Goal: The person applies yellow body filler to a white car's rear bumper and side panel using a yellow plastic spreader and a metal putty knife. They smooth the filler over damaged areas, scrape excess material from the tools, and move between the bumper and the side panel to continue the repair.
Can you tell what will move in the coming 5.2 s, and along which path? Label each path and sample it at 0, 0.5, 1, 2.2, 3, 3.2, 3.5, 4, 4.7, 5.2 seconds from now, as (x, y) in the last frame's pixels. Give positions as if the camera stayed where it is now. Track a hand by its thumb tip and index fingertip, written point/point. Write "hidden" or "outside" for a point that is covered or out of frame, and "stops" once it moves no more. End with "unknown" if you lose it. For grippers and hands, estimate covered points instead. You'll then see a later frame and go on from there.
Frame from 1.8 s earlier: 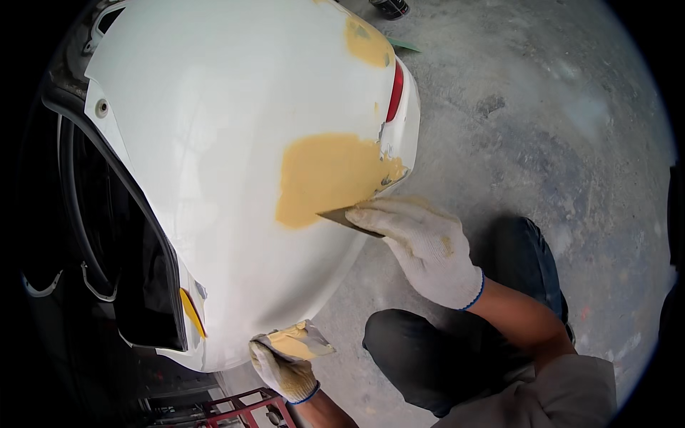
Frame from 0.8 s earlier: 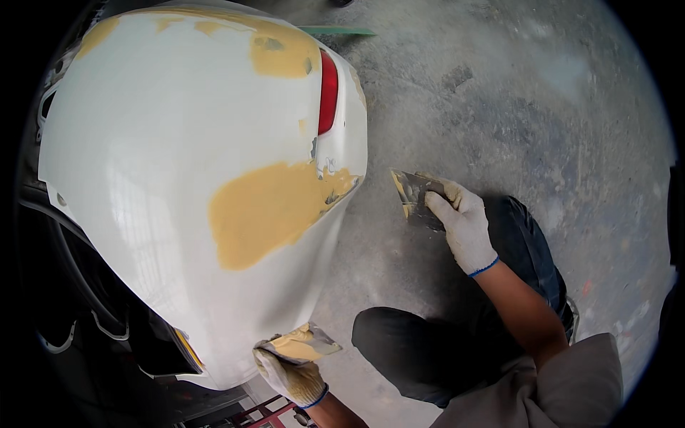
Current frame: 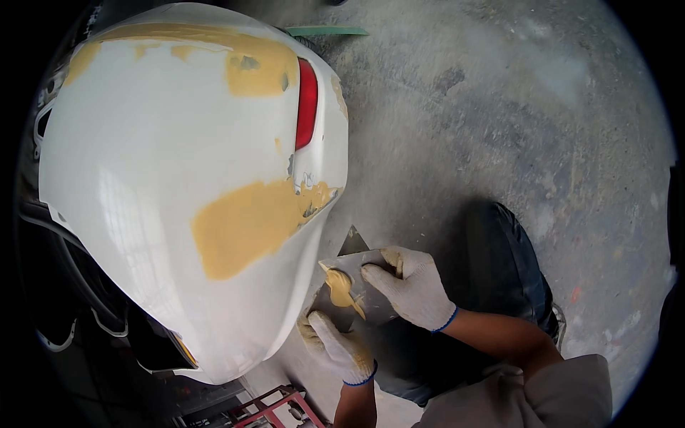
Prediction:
dark metal putty knife: (355, 272) (369, 273) hidden hidden (285, 310) (269, 318) (271, 334) (282, 339) stops
metal putty knife coated with filler: (338, 302) (370, 302) (303, 327) (324, 390) (327, 317) (322, 312) (318, 327) (329, 333) stops
yellow plastic spreader: (184, 350) (184, 350) (184, 350) hidden (351, 321) (353, 336) (373, 220) (348, 220) (317, 193) (307, 191)
left hand: (313, 312)/(315, 302) (330, 308)/(342, 300) (255, 344)/(270, 334) (300, 392)/(308, 377) (291, 335)/(302, 320) (277, 340)/(283, 327) (276, 353)/(282, 344) (300, 354)/(288, 347) (289, 356)/(298, 351) (289, 355)/(301, 352)
right hand: (370, 271)/(366, 262) (384, 280)/(364, 258) (380, 303)/(364, 294) (190, 339)/(178, 324) (382, 332)/(365, 334) (377, 328)/(367, 320) (377, 222)/(382, 209) (349, 225)/(353, 215) (333, 200)/(329, 199) (325, 200)/(322, 204)

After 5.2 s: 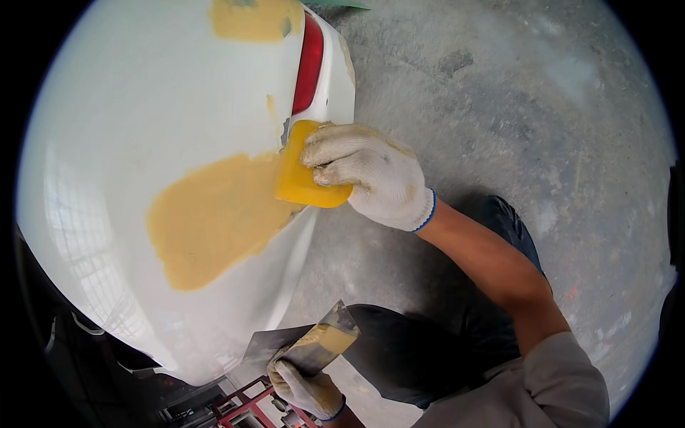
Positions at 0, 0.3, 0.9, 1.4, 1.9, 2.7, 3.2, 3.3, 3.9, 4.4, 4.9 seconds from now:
dark metal putty knife: (271, 343) (273, 342) (271, 344) (257, 328) (248, 337) (269, 344) stops
metal putty knife coated with filler: (323, 339) (325, 340) (322, 340) (319, 321) (312, 324) (319, 337) (320, 340) stops
yellow plastic spreader: (310, 166) (321, 183) (339, 164) (401, 290) (371, 326) (332, 194) (340, 208) (321, 211) (317, 186) (378, 196) (312, 183)
left hand: (280, 364)/(291, 357) (278, 365)/(290, 356) (295, 365)/(276, 355) (266, 355)/(279, 340) (262, 361)/(272, 343) (276, 366)/(287, 355) (271, 369)/(287, 356) (275, 366)/(287, 355) (299, 365)/(276, 356) (276, 366)/(288, 357) (277, 368)/(289, 356)
right hand: (328, 180)/(327, 183) (337, 203)/(334, 204) (345, 179)/(356, 164) (406, 295)/(410, 283) (387, 324)/(383, 326) (344, 198)/(343, 185) (348, 225)/(349, 226) (340, 225)/(338, 228) (329, 204)/(328, 190) (380, 219)/(387, 205) (333, 208)/(333, 205)

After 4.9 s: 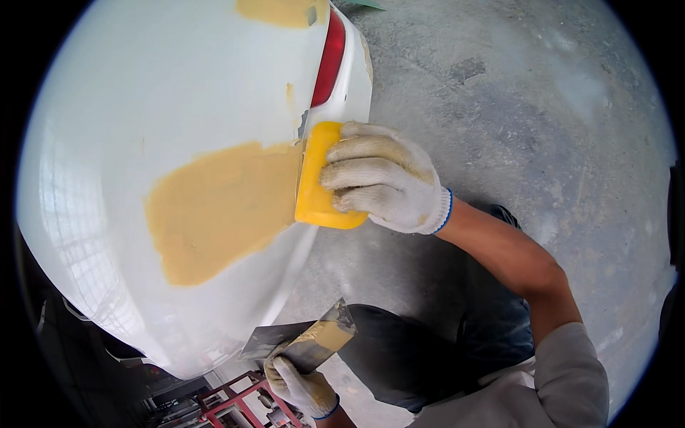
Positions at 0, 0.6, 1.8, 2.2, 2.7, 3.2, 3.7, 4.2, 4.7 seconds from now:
dark metal putty knife: (270, 339) (272, 334) (272, 335) (266, 337) (267, 338) (268, 338) (265, 336) (283, 321) (381, 162)
metal putty knife coated with filler: (320, 338) (324, 333) (324, 333) (317, 334) (317, 335) (317, 336) (314, 336) (353, 321) (448, 173)
yellow plastic spreader: (326, 177) (363, 166) (368, 154) (384, 162) (354, 182) (363, 171) (383, 173) (439, 130) (483, 182)
left hand: (271, 362)/(284, 350) (277, 354)/(287, 346) (275, 355)/(285, 348) (289, 358)/(271, 347) (288, 359)/(276, 350) (287, 359)/(279, 351) (284, 357)/(272, 347) (299, 343)/(302, 336) (405, 190)/(399, 192)
right hand: (345, 204)/(346, 201) (384, 187)/(382, 185) (389, 184)/(386, 181) (390, 170)/(396, 155) (357, 193)/(370, 183) (373, 179)/(378, 171) (383, 187)/(388, 171) (443, 141)/(443, 127) (505, 210)/(504, 185)

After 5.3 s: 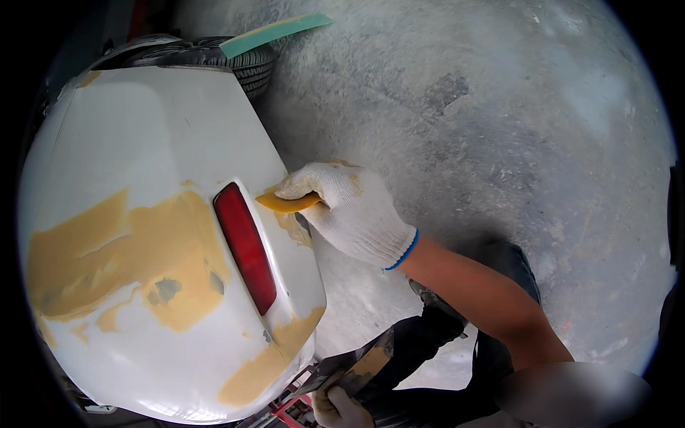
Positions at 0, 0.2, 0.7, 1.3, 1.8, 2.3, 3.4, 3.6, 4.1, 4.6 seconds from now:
dark metal putty knife: (326, 372) (330, 372) (330, 376) (332, 376) (333, 374) (333, 371) (334, 370) (334, 369) (340, 365) (336, 362)
metal putty knife coated with filler: (366, 364) (369, 363) (373, 368) (375, 368) (377, 366) (377, 365) (377, 364) stops
yellow plastic spreader: (288, 201) (283, 186) (324, 222) (307, 177) (304, 237) (309, 178) (297, 174) (290, 174) (328, 269) (300, 167)
left hand: (332, 383)/(334, 374) (335, 384)/(337, 375) (336, 385)/(339, 377) (338, 387)/(342, 378) (339, 384)/(343, 374) (341, 381)/(344, 374) (340, 379)/(343, 371) (341, 378)/(345, 370) (343, 374)/(347, 365) (341, 370)/(346, 362)
right hand: (303, 193)/(295, 188) (299, 186)/(289, 182) (331, 228)/(325, 220) (319, 178)/(311, 172) (320, 245)/(308, 243) (320, 180)/(308, 173) (304, 166)/(293, 167) (302, 170)/(293, 164) (342, 268)/(332, 266) (302, 172)/(299, 163)

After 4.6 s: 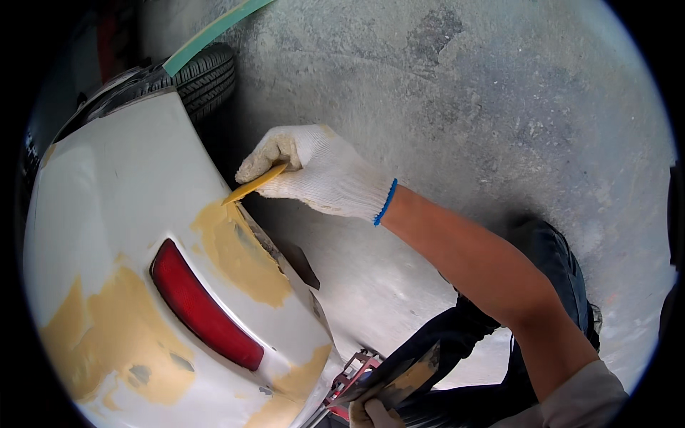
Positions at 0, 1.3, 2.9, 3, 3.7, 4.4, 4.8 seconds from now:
yellow plastic spreader: (255, 184) (253, 204) (271, 282) (285, 288) (210, 198) (254, 296) (229, 185)
right hand: (259, 190)/(253, 179) (262, 206)/(259, 197) (293, 293)/(280, 288) (302, 308)/(295, 302) (230, 185)/(212, 188) (279, 282)/(261, 279) (243, 179)/(232, 181)

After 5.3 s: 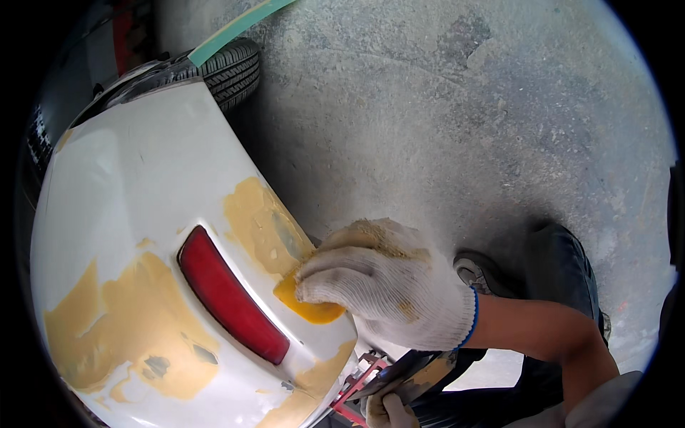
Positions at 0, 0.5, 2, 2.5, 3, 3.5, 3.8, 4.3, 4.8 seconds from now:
dark metal putty knife: hidden (371, 384) (365, 382) (365, 383) (369, 394) (361, 398) stops
metal putty knife coated with filler: (427, 376) (424, 374) (415, 376) (418, 375) (414, 390) (406, 398) stops
yellow plastic spreader: (308, 294) (287, 158) (303, 172) (324, 219) (347, 284) (344, 299) (364, 281) (357, 315) (355, 304)
left hand: (385, 390)/(389, 379) (382, 389)/(387, 380) (375, 390)/(377, 382) (375, 392)/(378, 382) (392, 403)/(388, 399) (382, 407)/(379, 404) (374, 408)/(374, 401) stops
right hand: (327, 296)/(316, 293) (291, 164)/(281, 153) (304, 179)/(303, 154) (333, 222)/(315, 197) (346, 298)/(357, 285) (348, 310)/(352, 298) (362, 292)/(363, 277) (359, 322)/(359, 315) (358, 311)/(362, 307)

